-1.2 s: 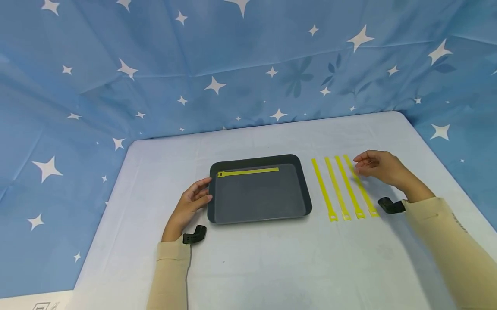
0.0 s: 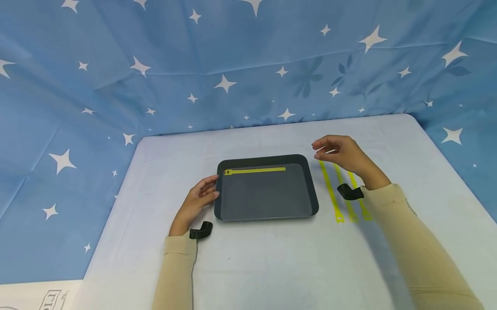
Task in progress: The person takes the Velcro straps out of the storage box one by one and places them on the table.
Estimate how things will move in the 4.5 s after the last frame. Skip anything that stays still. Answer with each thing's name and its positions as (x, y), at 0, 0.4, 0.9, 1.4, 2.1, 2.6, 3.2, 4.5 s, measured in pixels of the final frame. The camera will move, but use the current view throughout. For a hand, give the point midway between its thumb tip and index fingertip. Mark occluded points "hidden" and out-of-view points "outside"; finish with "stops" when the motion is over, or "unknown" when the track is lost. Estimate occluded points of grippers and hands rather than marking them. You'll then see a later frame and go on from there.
yellow Velcro strap: (255, 171) (255, 171) (255, 171) (255, 171) (253, 172) (253, 171) (260, 166) (360, 170)
right hand: (318, 151) (302, 154) (285, 159) (276, 164) (273, 169) (274, 172) (283, 164) (362, 156)

